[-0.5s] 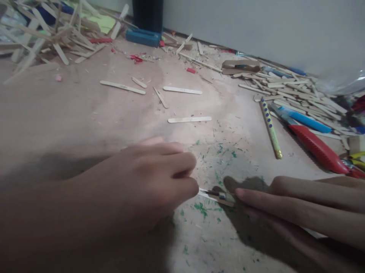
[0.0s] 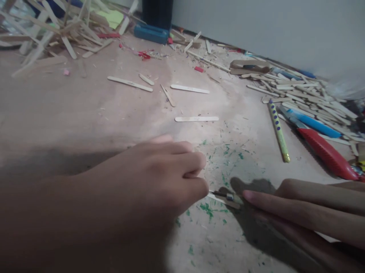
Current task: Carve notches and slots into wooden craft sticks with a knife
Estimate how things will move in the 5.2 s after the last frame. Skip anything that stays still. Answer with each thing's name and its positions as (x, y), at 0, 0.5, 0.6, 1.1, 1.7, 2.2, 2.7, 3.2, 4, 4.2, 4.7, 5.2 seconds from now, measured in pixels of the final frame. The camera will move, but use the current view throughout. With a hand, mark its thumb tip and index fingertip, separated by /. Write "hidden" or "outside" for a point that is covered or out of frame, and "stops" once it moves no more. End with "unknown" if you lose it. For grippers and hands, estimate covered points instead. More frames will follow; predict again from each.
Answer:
left hand: (178, 172)/(191, 197) (182, 172)/(189, 198) (182, 172)/(188, 198) (178, 172)/(185, 200) (171, 175)/(183, 202) (176, 176)/(182, 200) (172, 176)/(185, 201) (178, 180)/(190, 198) (173, 177)/(177, 203) (183, 186)/(191, 196) (165, 180)/(179, 203) (163, 180)/(179, 202)

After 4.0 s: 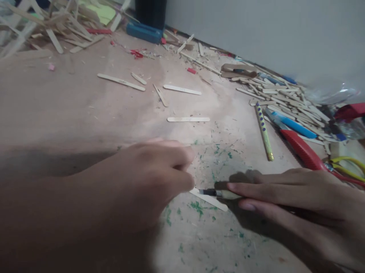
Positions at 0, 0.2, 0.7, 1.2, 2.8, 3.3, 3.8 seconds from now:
left hand: (164, 177)/(169, 203) (175, 186)/(183, 195) (156, 180)/(170, 202) (154, 180)/(170, 202) (169, 173)/(177, 194) (167, 177)/(173, 198) (159, 183)/(170, 203)
right hand: (240, 202)/(211, 187) (241, 201)/(214, 186) (245, 203)/(212, 186) (237, 193)/(204, 192) (247, 202)/(210, 182) unknown

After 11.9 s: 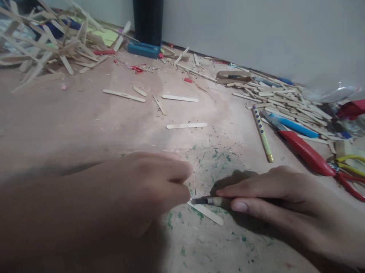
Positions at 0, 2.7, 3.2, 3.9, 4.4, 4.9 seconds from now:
wooden craft stick: (202, 210) (201, 194) stops
left hand: (151, 187)/(165, 214) (168, 175)/(169, 205) (166, 176)/(170, 206) (175, 175)/(175, 194) stops

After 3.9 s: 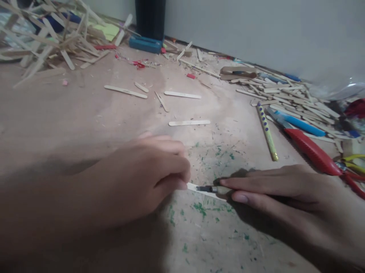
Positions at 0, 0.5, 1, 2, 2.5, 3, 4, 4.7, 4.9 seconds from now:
left hand: (177, 172)/(176, 192) (176, 172)/(177, 192) (175, 173)/(177, 191) (176, 175)/(176, 191) (174, 175)/(175, 191) (175, 174)/(176, 192) (177, 174)/(175, 191) (181, 179)/(174, 190) (178, 179)/(173, 189)
right hand: (230, 193)/(209, 194) (230, 188)/(206, 190) (230, 187)/(212, 198) (212, 218)/(207, 194) (214, 214)/(208, 195) (229, 189)/(209, 196) (224, 189)/(213, 208) (226, 189)/(217, 212) (223, 193)/(217, 215)

